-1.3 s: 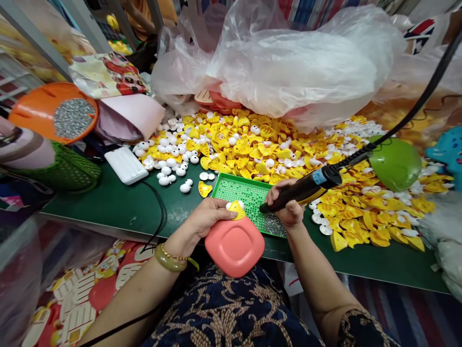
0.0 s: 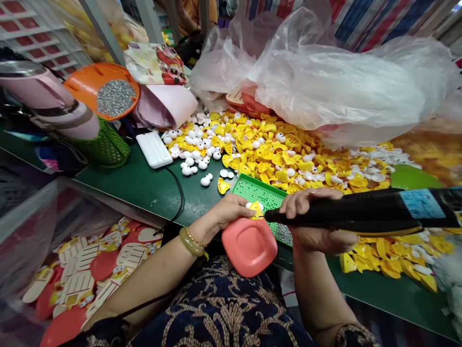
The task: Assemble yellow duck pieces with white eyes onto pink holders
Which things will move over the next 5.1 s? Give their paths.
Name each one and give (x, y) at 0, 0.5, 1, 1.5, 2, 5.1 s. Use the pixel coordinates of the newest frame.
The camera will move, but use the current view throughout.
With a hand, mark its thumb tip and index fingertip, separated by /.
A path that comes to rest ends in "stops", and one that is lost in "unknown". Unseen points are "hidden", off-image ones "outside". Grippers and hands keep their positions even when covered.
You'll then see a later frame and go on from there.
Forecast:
black electric screwdriver: (365, 212) (341, 211) (322, 208) (343, 206) (327, 206) (354, 165)
right hand: (351, 240)/(317, 198) (318, 238)/(295, 198) (292, 232)/(276, 192) (333, 219)/(317, 196) (309, 217)/(299, 196) (326, 194)/(330, 198)

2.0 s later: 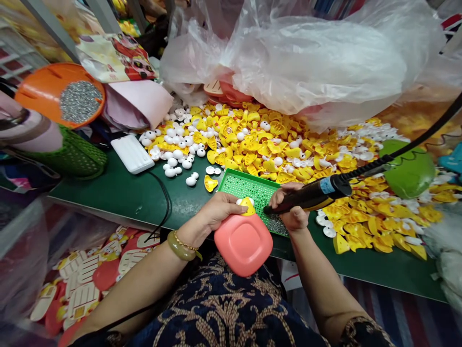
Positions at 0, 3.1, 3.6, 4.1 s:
black electric screwdriver: (310, 196) (341, 147) stops
right hand: (293, 209)/(283, 188) (315, 181)/(320, 184) (319, 184)/(321, 189) (314, 228)/(309, 223)

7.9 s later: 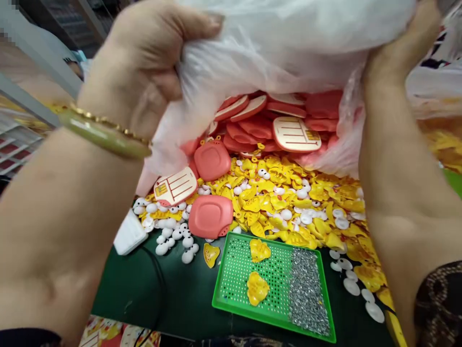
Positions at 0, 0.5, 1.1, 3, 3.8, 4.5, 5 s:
pink holder with cream face: (211, 216) (211, 216) (211, 216) (206, 230) outside outside outside
pink holder with cream face: (296, 134) (296, 134) (284, 139) (284, 206) stops
large translucent plastic bag: (278, 48) (282, 59) (273, 73) stops
yellow duck piece: (259, 251) (259, 251) (259, 251) (259, 251) (259, 251) (278, 287) (270, 282)
left hand: (209, 28)/(219, 12) (193, 131)/(189, 108) (185, 186)/(179, 176) unknown

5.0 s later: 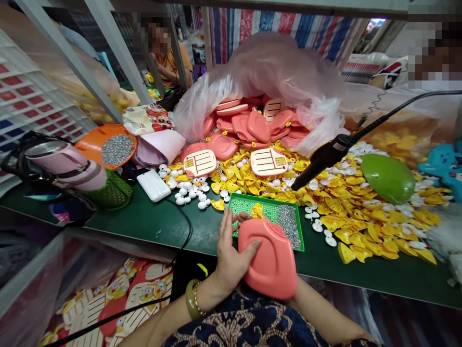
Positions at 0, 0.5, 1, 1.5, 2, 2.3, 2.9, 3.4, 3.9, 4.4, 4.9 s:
pink holder with cream face: (267, 258) (255, 264) (250, 258) (252, 264) (249, 257) (246, 256) (249, 259) (237, 262) (214, 256) (219, 260) (218, 261)
yellow duck piece: (257, 210) (262, 215) (260, 224) (252, 228) (253, 222) (259, 225) (258, 225) (242, 222) (209, 221) (209, 225) (205, 227)
yellow duck piece: (252, 224) (252, 224) (252, 224) (252, 224) (252, 224) (252, 224) (252, 224) (252, 224) (252, 224) (253, 209) hidden
left hand: (257, 242)/(232, 210) (251, 250)/(255, 236) (250, 252)/(248, 239) (248, 257)/(245, 248) (245, 250)/(243, 239) (242, 249)/(241, 238) (246, 246)/(245, 235) (226, 245)/(235, 229) (212, 237)/(216, 223) (216, 237)/(218, 229) (210, 239)/(214, 228)
right hand: (247, 225)/(233, 218) (263, 217)/(267, 215) (271, 225)/(259, 219) (255, 221)/(246, 227) (260, 217)/(251, 225) (262, 224)/(267, 244) (263, 221)/(271, 240) (241, 240)/(236, 224) (264, 211)/(260, 208) (250, 213)/(251, 202) (210, 209)/(210, 204)

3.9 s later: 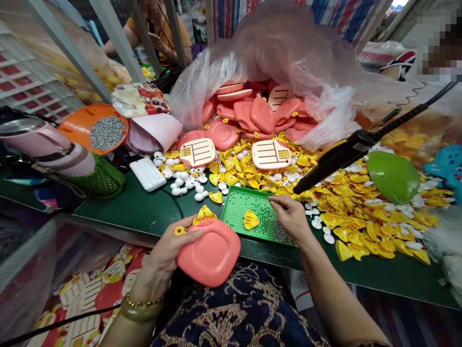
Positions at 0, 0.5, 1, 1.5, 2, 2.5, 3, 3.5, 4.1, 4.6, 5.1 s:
pink holder with cream face: (209, 252) (212, 257) (211, 257) (218, 257) (231, 257) (234, 266) (235, 268) (246, 271) (250, 268) (205, 274) (188, 245)
yellow duck piece: (204, 215) (205, 220) (200, 222) (209, 220) (223, 220) hidden hidden hidden hidden hidden hidden
yellow duck piece: (250, 220) (250, 204) hidden hidden hidden hidden hidden hidden hidden hidden hidden
yellow duck piece: (215, 197) (215, 197) (209, 195) (249, 209) (252, 211) (230, 229) (235, 229) (245, 233) (245, 231) (194, 248) (214, 251)
white plastic eye piece: hidden hidden hidden hidden hidden hidden hidden hidden hidden (196, 196) (230, 226)
left hand: (207, 233)/(212, 217) (211, 234)/(214, 223) (205, 235)/(210, 222) (215, 234)/(219, 223) (229, 236)/(232, 223) (238, 243)/(243, 226) (238, 243)/(242, 229) (245, 242)/(252, 240) (249, 239)/(254, 237) (197, 256)/(203, 241) (213, 260)/(209, 231)
right hand: (263, 206)/(258, 203) (248, 207)/(249, 196) (206, 201)/(206, 196) (250, 206)/(251, 204) (248, 215)/(245, 205) (237, 235)/(227, 222) (240, 235)/(236, 213) (244, 240)/(244, 237) (246, 236)/(240, 236) (190, 204)/(194, 196) (237, 217)/(228, 208)

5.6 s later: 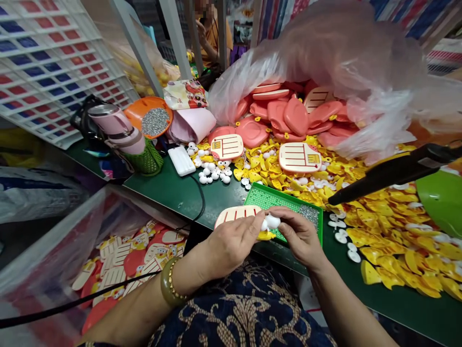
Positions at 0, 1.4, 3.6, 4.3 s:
black electric screwdriver: (390, 173) (390, 173) (390, 173) (401, 156)
pink holder with cream face: (238, 220) (244, 230) (249, 239) (264, 244)
yellow duck piece: (266, 235) (264, 231) (246, 214) (261, 214)
white plastic eye piece: (271, 223) (261, 225) (248, 207) (263, 207)
left hand: (254, 238)/(268, 213) (254, 235)/(261, 230) (248, 218)/(250, 210) (264, 218)/(264, 213)
right hand: (279, 224)/(271, 216) (260, 234)/(256, 217) (328, 231)/(325, 235) (351, 164)/(369, 159)

